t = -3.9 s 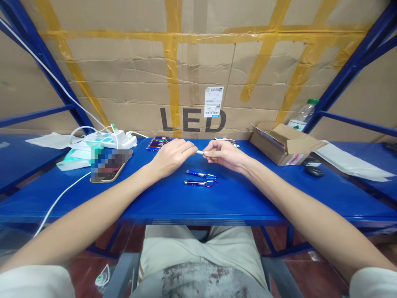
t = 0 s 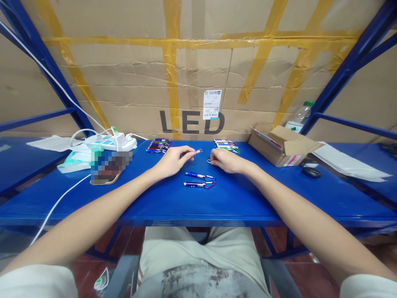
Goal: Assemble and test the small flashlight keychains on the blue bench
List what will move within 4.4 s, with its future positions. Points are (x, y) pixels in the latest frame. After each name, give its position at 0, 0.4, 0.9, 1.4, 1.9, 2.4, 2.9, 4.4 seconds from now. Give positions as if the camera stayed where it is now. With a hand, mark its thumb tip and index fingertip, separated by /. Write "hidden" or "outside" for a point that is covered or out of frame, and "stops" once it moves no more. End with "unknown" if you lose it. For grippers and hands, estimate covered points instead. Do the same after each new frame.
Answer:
silver carabiner clip: (210, 161) (211, 162) (210, 161) (208, 163) (207, 164) (208, 165) (208, 165) (204, 149)
right hand: (211, 162)/(212, 162) (212, 161)/(214, 163) (212, 161)/(212, 162) (205, 162)/(212, 165) (207, 166)/(210, 168) (209, 166)/(205, 167) (210, 167)/(207, 168) (203, 153)/(203, 150)

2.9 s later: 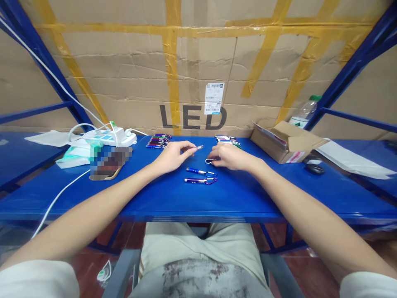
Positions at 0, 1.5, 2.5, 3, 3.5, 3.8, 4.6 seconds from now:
silver mini flashlight: (196, 148) (199, 149) (198, 146) (198, 149) (198, 162) (198, 164) (195, 163)
silver carabiner clip: (209, 161) (205, 145) (205, 145) (205, 149) (207, 163) (207, 165) (209, 165)
left hand: (197, 149)/(198, 151) (199, 153)/(199, 150) (197, 149)/(198, 148) (196, 149)/(198, 150) (199, 161)/(197, 163) (198, 163)/(197, 164) (189, 155)/(191, 158)
right hand: (211, 163)/(208, 164) (205, 149)/(204, 146) (205, 149)/(204, 147) (208, 152)/(204, 152) (209, 164)/(210, 166) (210, 167)/(210, 168) (211, 159)/(209, 160)

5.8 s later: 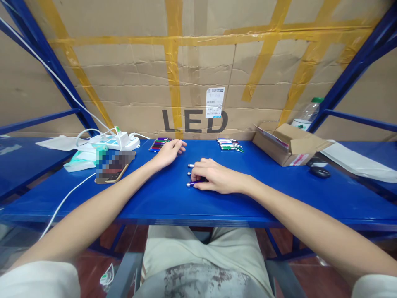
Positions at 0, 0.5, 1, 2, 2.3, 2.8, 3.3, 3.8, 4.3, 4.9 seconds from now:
purple flashlight keychain: (194, 184) (197, 159) (201, 154) (205, 153) (207, 152) (206, 154) (206, 155) (205, 155) stops
left hand: (183, 140)/(187, 146) (184, 135)/(188, 143) (175, 125)/(191, 138) (166, 121)/(193, 138) (165, 120)/(192, 137) (166, 121)/(192, 138) (167, 122)/(192, 138) (168, 122)/(193, 139) (204, 160)/(198, 158) (200, 157)/(198, 158)
right hand: (193, 186)/(198, 186) (198, 162)/(197, 163) (200, 157)/(199, 157) (205, 157)/(204, 161) (206, 156)/(205, 158) (206, 158)/(205, 161) (207, 159)/(206, 163) (207, 159)/(204, 162) (204, 161)/(202, 164) (202, 160)/(205, 165)

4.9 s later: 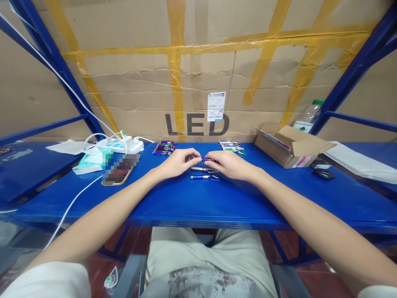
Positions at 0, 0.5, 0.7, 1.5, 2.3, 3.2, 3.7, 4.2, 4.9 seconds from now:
purple flashlight keychain: (206, 160) (202, 161) (200, 163) stops
blue flashlight keychain: (201, 177) (201, 177) (201, 177) (197, 180) (208, 151) (205, 155) stops
left hand: (203, 159)/(201, 161) (197, 160)/(195, 160) (196, 162)/(194, 162) (192, 150)/(192, 152) (182, 131)/(189, 139) (168, 124)/(192, 136) stops
right hand: (205, 163)/(208, 167) (210, 160)/(207, 160) (210, 160)/(206, 162) (198, 180)/(197, 180) (206, 154)/(205, 151) (206, 158)/(203, 161) stops

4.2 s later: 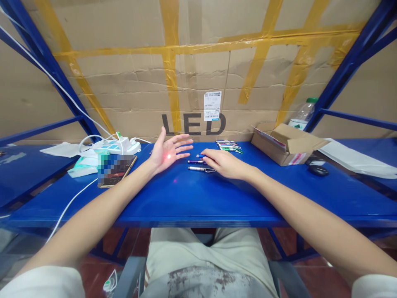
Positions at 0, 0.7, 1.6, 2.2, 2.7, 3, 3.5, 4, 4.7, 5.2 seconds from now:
silver mini flashlight: (197, 169) (197, 169) (197, 169) (197, 169) (197, 169) (194, 168) (197, 170) (201, 161) (201, 158) (201, 158)
blue flashlight keychain: (202, 156) (202, 157) (198, 156) (197, 159) (192, 158) stops
left hand: (165, 124)/(190, 136) (166, 125)/(191, 137) (194, 153)/(191, 156) (189, 157)/(189, 159) (188, 157)/(189, 157) (188, 156)/(189, 155) (187, 154)/(189, 153) (186, 143)/(188, 145) (166, 125)/(190, 136) (167, 126)/(191, 137)
right hand: (203, 159)/(201, 162) (202, 159)/(201, 163) (209, 154)/(201, 153) (211, 157)/(207, 158) (206, 157)/(204, 160) (197, 172)/(191, 170) (199, 170)/(200, 172) (203, 163)/(202, 166) (201, 159)/(201, 163) (201, 159)/(200, 164)

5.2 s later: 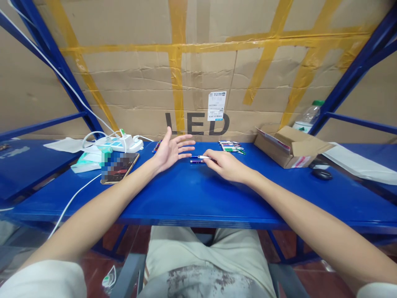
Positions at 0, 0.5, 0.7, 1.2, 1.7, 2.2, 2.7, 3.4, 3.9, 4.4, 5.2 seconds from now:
silver mini flashlight: (204, 157) (204, 158) (204, 158) (205, 158) (205, 157) (205, 157) (205, 157) (205, 157) (205, 158) (205, 161) (200, 166)
left hand: (171, 124)/(195, 136) (172, 124)/(195, 136) (172, 124)/(195, 136) (172, 125)/(194, 137) (172, 126)/(194, 137) (173, 126)/(193, 137) (173, 126)/(194, 137) (173, 126)/(194, 138) (189, 135)/(192, 147) (204, 160)/(199, 161) (196, 166)/(193, 165)
right hand: (204, 159)/(203, 163) (204, 160)/(204, 164) (204, 160)/(204, 165) (204, 160)/(204, 164) (204, 159)/(204, 163) (204, 159)/(204, 163) (204, 159)/(204, 163) (204, 159)/(204, 163) (204, 159)/(203, 163) (203, 164)/(203, 164) (210, 163)/(217, 168)

